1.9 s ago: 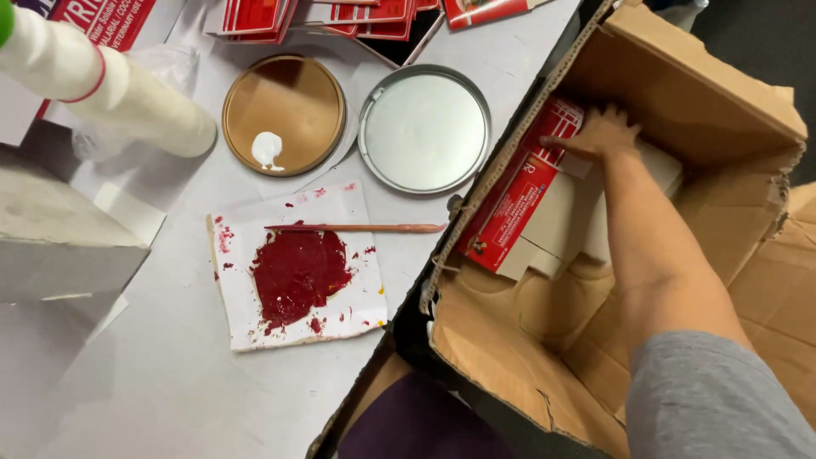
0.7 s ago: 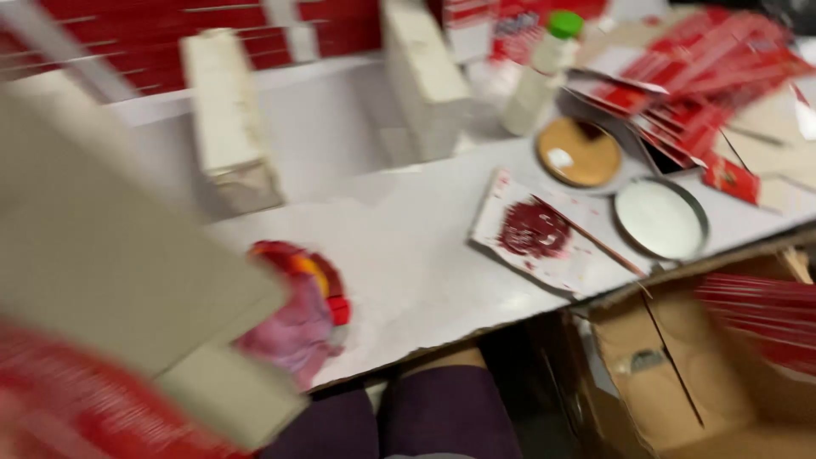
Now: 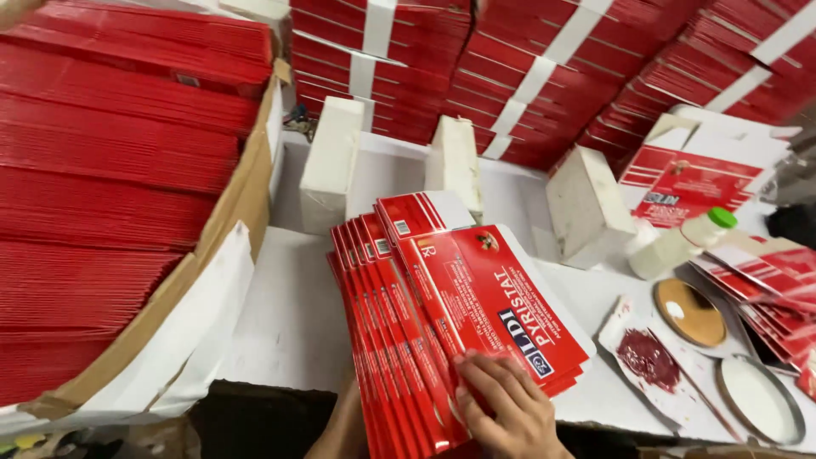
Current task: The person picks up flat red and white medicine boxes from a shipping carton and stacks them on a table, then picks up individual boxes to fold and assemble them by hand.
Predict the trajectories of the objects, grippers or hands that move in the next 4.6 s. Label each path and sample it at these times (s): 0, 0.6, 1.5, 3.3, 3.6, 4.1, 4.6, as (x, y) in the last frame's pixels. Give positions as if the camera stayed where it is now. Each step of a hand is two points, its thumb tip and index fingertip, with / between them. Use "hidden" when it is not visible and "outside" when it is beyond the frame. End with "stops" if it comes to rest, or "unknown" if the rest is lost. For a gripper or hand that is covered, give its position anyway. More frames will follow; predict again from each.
stack of flat red and white medicine boxes: (465, 319) (571, 258) (450, 356) (446, 295) (438, 301) (441, 322) (444, 313)
small bunch of flat red and white medicine boxes: (351, 306) (390, 419) outside hidden hidden hidden hidden
left hand: (383, 346)/(394, 332) (360, 335)/(372, 330) (377, 447)/(369, 380) unknown
right hand: (469, 395)/(479, 392) (741, 208)/(737, 187) (438, 351)/(392, 230) (607, 345)/(569, 279) (727, 374)/(656, 299) (517, 409)/(562, 267) (501, 386)/(512, 273)

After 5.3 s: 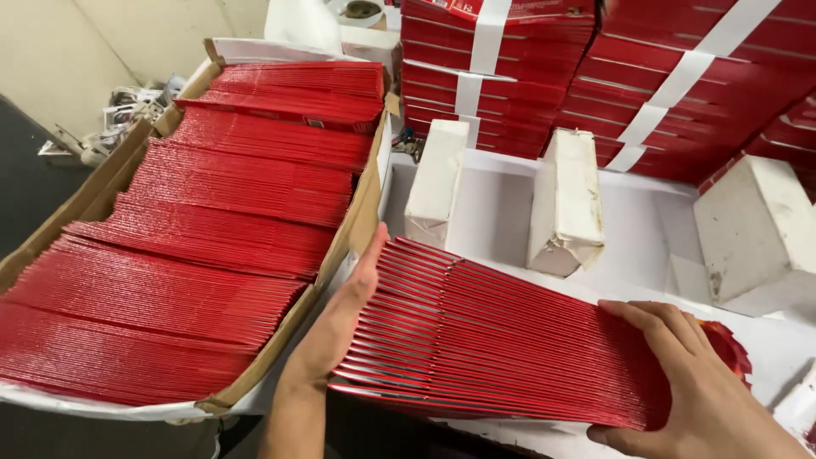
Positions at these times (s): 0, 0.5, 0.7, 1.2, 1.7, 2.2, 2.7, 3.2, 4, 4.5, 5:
stack of flat red and white medicine boxes: (497, 342) (515, 338) (529, 435) outside outside outside outside outside stops
left hand: (368, 268)/(384, 228) (405, 373)/(435, 258) outside/(424, 341) outside/(478, 416) (446, 421)/(437, 364) (433, 395)/(441, 359) (441, 412)/(439, 356) stops
right hand: (599, 435)/(607, 298) (599, 423)/(607, 319) outside/(659, 388) outside outside/(634, 446) (571, 448)/(561, 436) (559, 450)/(556, 432) (569, 455)/(563, 440) outside/(559, 440) outside/(552, 429) (565, 457)/(549, 434)

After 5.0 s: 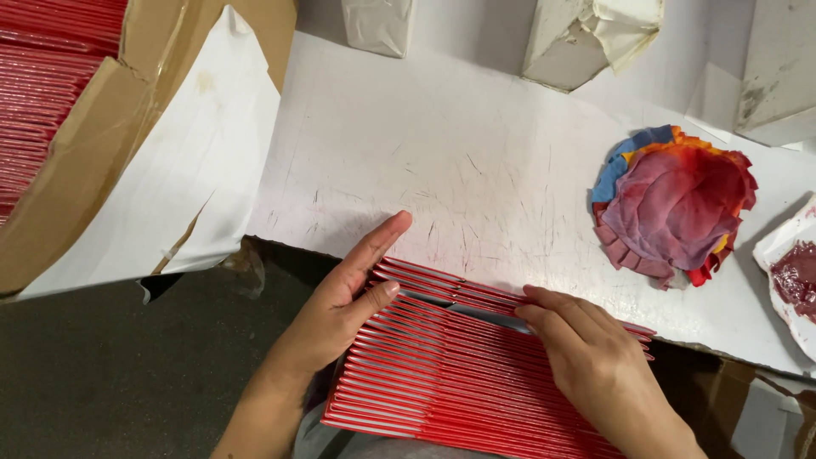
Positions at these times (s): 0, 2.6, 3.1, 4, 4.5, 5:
stack of flat red and white medicine boxes: (478, 370) (505, 370) (481, 356) (499, 319) (505, 332) (505, 338)
left hand: (400, 284)/(407, 220) (390, 271)/(406, 241) (395, 305)/(397, 249) (407, 309)/(408, 250) (406, 308)/(401, 235) (404, 312)/(401, 237)
right hand: (540, 330)/(528, 307) (725, 420)/(717, 391) (514, 372)/(504, 352) (515, 379)/(512, 338) (515, 391)/(514, 330) (521, 312)/(515, 294)

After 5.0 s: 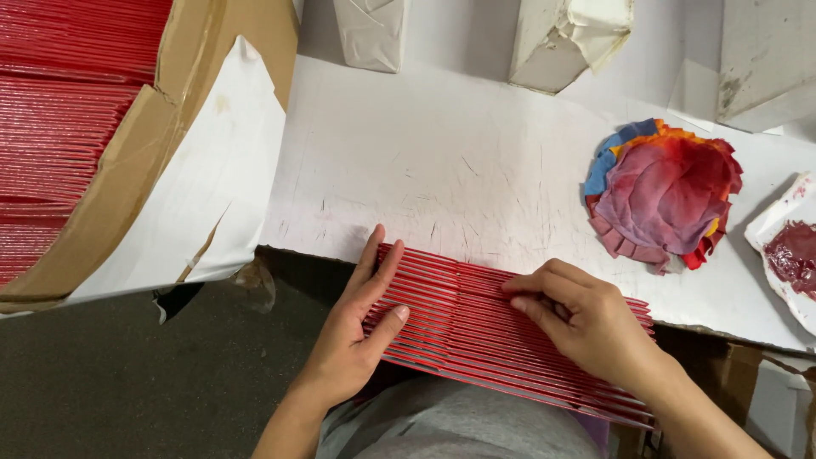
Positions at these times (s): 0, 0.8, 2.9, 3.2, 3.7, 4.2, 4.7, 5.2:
stack of flat red and white medicine boxes: (504, 328) (505, 335) (527, 335) (521, 316) (503, 329) (505, 322) (507, 318) (514, 320)
left hand: (407, 310)/(399, 240) (411, 311)/(411, 290) (408, 264)/(406, 234) (419, 253)/(422, 227) (391, 264)/(397, 231) (390, 279)/(392, 218) (395, 297)/(387, 217) (398, 308)/(387, 219)
right hand: (518, 304)/(511, 288) (513, 288)/(503, 276) outside (600, 380)/(629, 272) (587, 394)/(601, 286) (541, 427)/(536, 301) (528, 421)/(515, 307) (540, 324)/(511, 295)

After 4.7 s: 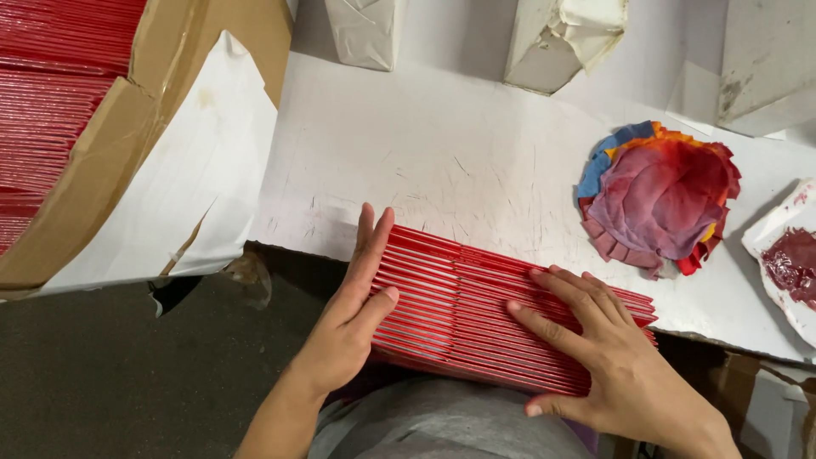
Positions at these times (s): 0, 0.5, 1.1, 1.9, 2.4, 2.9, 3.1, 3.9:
stack of flat red and white medicine boxes: (504, 312) (510, 315) (519, 328) (519, 354) (570, 382) (574, 367) (569, 370) (536, 366)
single flat red and white medicine box: hidden hidden (502, 301) (637, 246) (490, 283) (504, 248) (519, 243) (515, 234)
left hand: (395, 290)/(388, 213) (397, 301)/(388, 214) (398, 304)/(390, 216) (385, 293)/(391, 227) (403, 369)/(406, 300) (408, 365)/(418, 305) (407, 345)/(413, 302) (403, 336)/(405, 296)
right hand: (525, 415)/(512, 302) (537, 320)/(508, 290) (529, 323)/(520, 297) (745, 220)/(733, 199) (539, 391)/(519, 354) (518, 380)/(501, 338) (513, 379)/(497, 341) (529, 357)/(507, 306)

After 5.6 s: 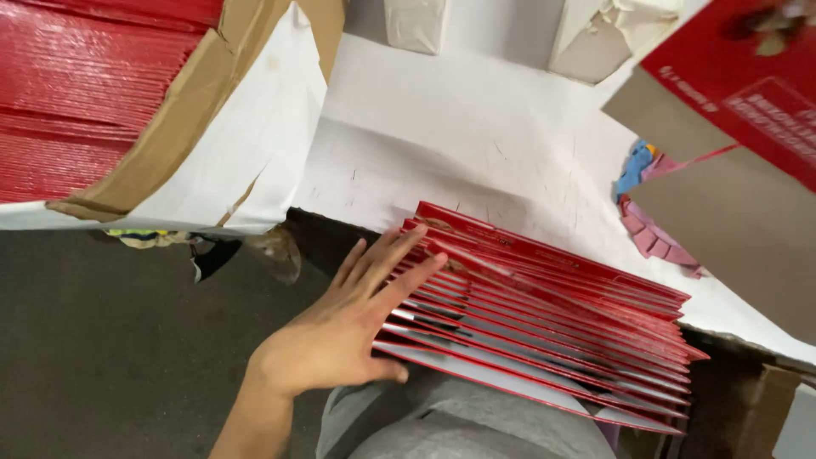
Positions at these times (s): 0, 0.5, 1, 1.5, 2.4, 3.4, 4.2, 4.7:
stack of flat red and white medicine boxes: (535, 319) (540, 292) (542, 285) (527, 283) (521, 276) (521, 280) (529, 294) (529, 302)
single flat red and white medicine box: hidden hidden (531, 392) (496, 389) (509, 351) stops
left hand: (407, 392)/(439, 249) (446, 331)/(448, 221) (451, 311)/(446, 209) (449, 331)/(445, 208) (410, 265)/(423, 245) (402, 265)/(401, 203) (415, 245)/(423, 209) (418, 252)/(425, 212)

